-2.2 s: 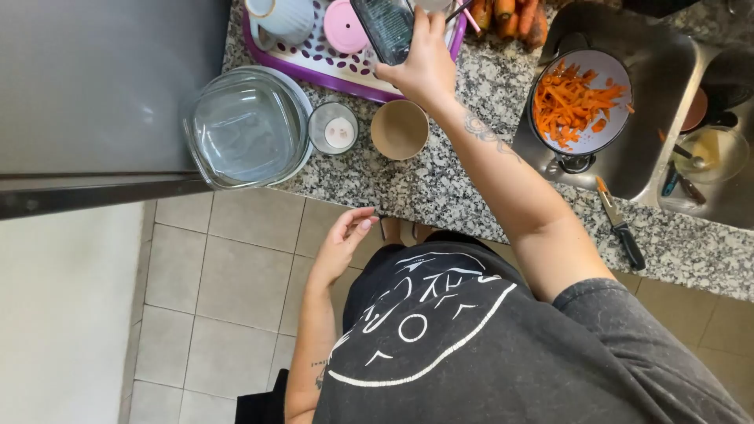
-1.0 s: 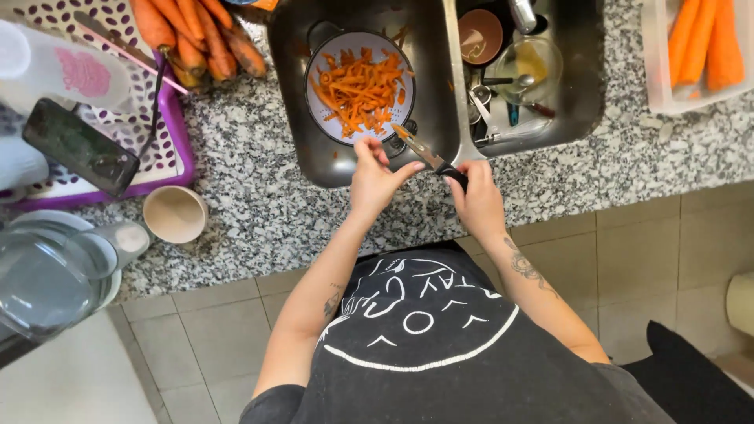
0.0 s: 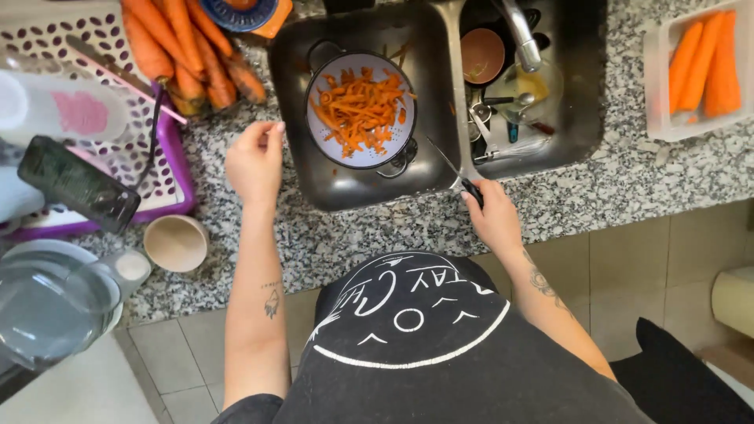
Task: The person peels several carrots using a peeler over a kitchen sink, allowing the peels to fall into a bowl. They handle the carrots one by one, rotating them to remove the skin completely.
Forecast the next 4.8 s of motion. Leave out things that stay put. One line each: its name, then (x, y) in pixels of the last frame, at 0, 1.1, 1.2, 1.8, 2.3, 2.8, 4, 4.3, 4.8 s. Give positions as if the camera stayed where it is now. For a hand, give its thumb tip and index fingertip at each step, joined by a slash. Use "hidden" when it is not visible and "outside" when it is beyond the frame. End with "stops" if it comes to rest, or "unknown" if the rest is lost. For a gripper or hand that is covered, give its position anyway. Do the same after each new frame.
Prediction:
black-handled peeler knife: (459, 177) (425, 162) (429, 162) (406, 239) (397, 279) (357, 209) (387, 174) (394, 162) (358, 230)
orange carrot: hidden (135, 5) outside (340, 230) (364, 259) (347, 208) (341, 192) (329, 181) (333, 186)
left hand: (279, 125)/(279, 130) outside outside (304, 255)/(315, 229) (332, 285)/(341, 259) (324, 230)/(330, 221) (354, 235)/(351, 222) (340, 217)/(340, 200) (341, 220)/(328, 201)
right hand: (466, 193)/(472, 188) (444, 177)/(452, 174) (449, 175)/(455, 173) (426, 193)/(412, 196) (396, 238)/(403, 233) (366, 178)/(373, 187) (413, 153)/(405, 141) (420, 144)/(412, 126) (389, 204)/(375, 189)

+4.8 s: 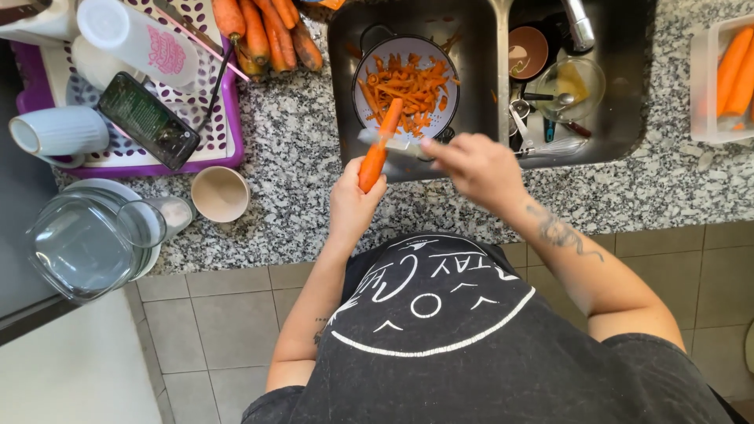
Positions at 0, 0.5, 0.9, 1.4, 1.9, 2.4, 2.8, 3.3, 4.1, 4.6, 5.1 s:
black-handled peeler knife: (421, 150) (422, 151) (399, 183) (417, 160) (439, 113) (461, 93) (415, 180) (476, 83) (468, 78) (454, 105) (444, 124)
orange carrot: (379, 146) (379, 143) (377, 136) (381, 135) (377, 142) (376, 145) (386, 142) (399, 146) (389, 135) (405, 146) (396, 119)
left hand: (384, 179)/(372, 162) (389, 175)/(369, 158) (384, 170)/(366, 160) (393, 170)/(376, 159) (385, 174)/(374, 164) (386, 173)/(376, 167) (395, 187)/(386, 165) (417, 181)/(406, 165) (399, 174)/(383, 156) (415, 182)/(407, 171) (406, 155)/(401, 144)
right hand: (434, 164)/(422, 148) (436, 166)/(425, 152) (417, 197)/(409, 181) (430, 170)/(417, 157) (451, 128)/(445, 115) (468, 108)/(465, 95) (430, 194)/(421, 179) (482, 93)/(477, 82) (476, 88)/(471, 78) (465, 120)/(458, 109) (457, 138)/(449, 125)

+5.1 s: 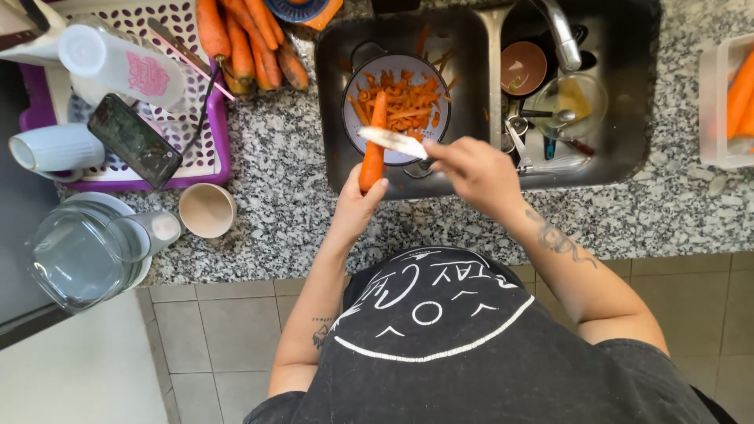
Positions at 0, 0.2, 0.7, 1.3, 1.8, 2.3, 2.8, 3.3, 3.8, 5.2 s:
black-handled peeler knife: (422, 151) (402, 181) (423, 137) (451, 95) (433, 112) (414, 125) (409, 171) (406, 180) (455, 98) (423, 126)
orange carrot: (375, 144) (378, 140) (371, 154) (369, 157) (378, 155) (388, 154) (381, 148) (380, 149) (368, 149) (370, 160)
left hand: (384, 181)/(381, 169) (383, 191)/(383, 167) (382, 190)/(382, 185) (381, 192)/(383, 186) (386, 196)/(389, 189) (403, 197)/(392, 176) (389, 194)/(386, 178) (388, 189)/(380, 176) (376, 181)/(381, 172) (369, 189)/(358, 169)
right hand: (435, 165)/(426, 152) (418, 193)/(407, 176) (438, 152)/(427, 140) (459, 108)/(455, 94) (442, 122)/(440, 113) (394, 138)/(402, 149) (422, 182)/(412, 168) (418, 192)/(405, 175) (461, 113)/(458, 97) (431, 138)/(426, 125)

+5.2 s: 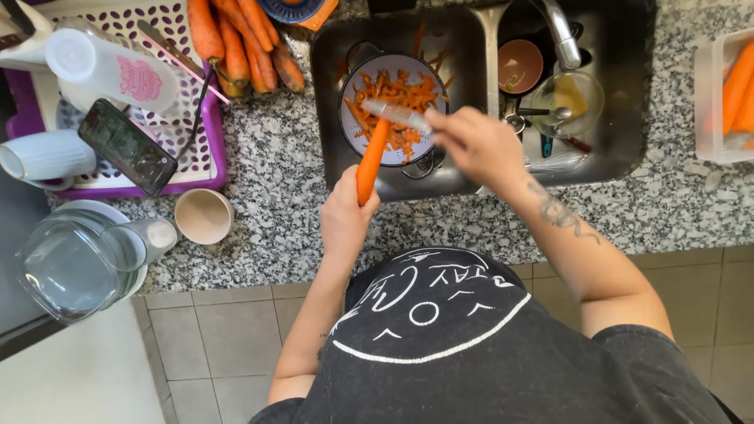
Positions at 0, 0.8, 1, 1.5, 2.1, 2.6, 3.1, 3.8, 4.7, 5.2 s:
black-handled peeler knife: (424, 125) (443, 113) (443, 107) (407, 164) (438, 145) (344, 190) (356, 223) (436, 105) (450, 67) (442, 89)
orange carrot: (371, 160) (376, 158) (377, 157) (374, 147) (395, 159) (334, 198) (346, 221) (402, 153) (366, 156) (378, 143)
left hand: (371, 189)/(359, 170) (381, 193)/(369, 177) (382, 194)/(371, 181) (380, 192)/(378, 181) (404, 203)/(409, 187) (345, 240)/(346, 234) (353, 265)/(357, 258) (411, 196)/(416, 190) (367, 189)/(386, 177) (377, 182)/(383, 173)
right hand: (433, 137)/(427, 124) (450, 129)/(443, 111) (450, 120)/(448, 107) (421, 179)/(409, 165) (436, 160)/(435, 145) (385, 292)/(381, 285) (587, 261)/(590, 267) (430, 122)/(422, 129) (470, 83)/(457, 58) (460, 105)/(446, 85)

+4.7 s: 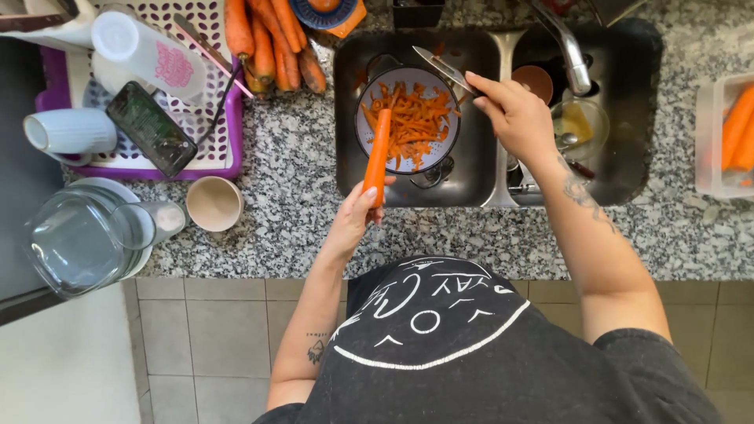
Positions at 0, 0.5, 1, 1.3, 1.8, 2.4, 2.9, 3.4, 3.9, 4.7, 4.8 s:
black-handled peeler knife: (464, 82) (454, 103) (423, 154) (460, 110) (449, 128) (408, 196) (462, 108) (439, 118) (417, 162) (455, 122) (423, 156)
orange carrot: (377, 158) (390, 147) (387, 160) (384, 164) (385, 162) (384, 146) (391, 161) (386, 148) (384, 167) (379, 174) (377, 178)
left hand: (375, 189)/(394, 180) (386, 184)/(392, 176) (388, 189)/(381, 176) (384, 196)/(379, 182) (381, 190)/(386, 183) (391, 200)/(393, 175) (378, 178)/(370, 166) (361, 151)/(357, 135) (396, 173)/(385, 155) (392, 184)/(378, 165) (388, 180)/(373, 165)
right hand: (481, 100)/(471, 75) (470, 119)/(459, 99) (443, 167)/(423, 154) (471, 128)/(464, 108) (466, 144)/(454, 126) (432, 203)/(413, 188) (472, 119)/(468, 101) (423, 134)/(436, 123) (433, 177)/(423, 153) (467, 140)/(460, 119) (439, 170)/(425, 151)

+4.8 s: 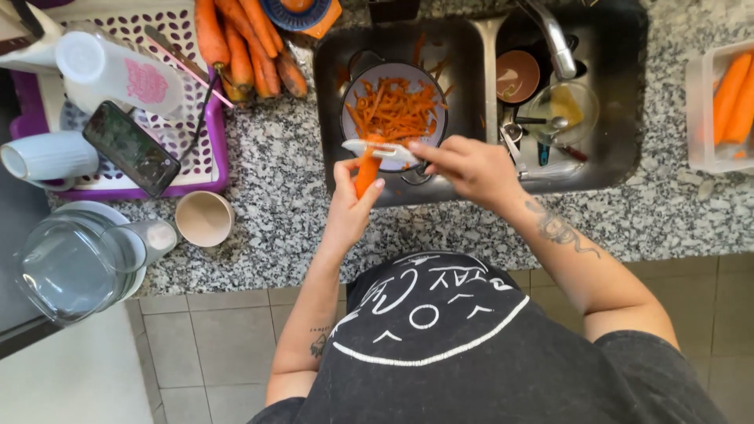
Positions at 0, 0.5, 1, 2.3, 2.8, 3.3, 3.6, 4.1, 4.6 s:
black-handled peeler knife: (409, 154) (411, 139) (437, 107) (433, 122) (430, 125) (411, 149) (399, 173) (406, 155) (439, 113)
left hand: (377, 181)/(360, 167) (373, 180)/(365, 165) (368, 176)/(368, 165) (372, 181)/(369, 174) (370, 180)/(370, 174) stops
right hand: (426, 167)/(411, 149) (431, 152)/(410, 134) (453, 125)/(440, 102) (448, 136)/(434, 115) (444, 139)/(433, 120) (427, 165)/(412, 147) (418, 184)/(403, 166) (426, 168)/(408, 151) (448, 129)/(442, 105)

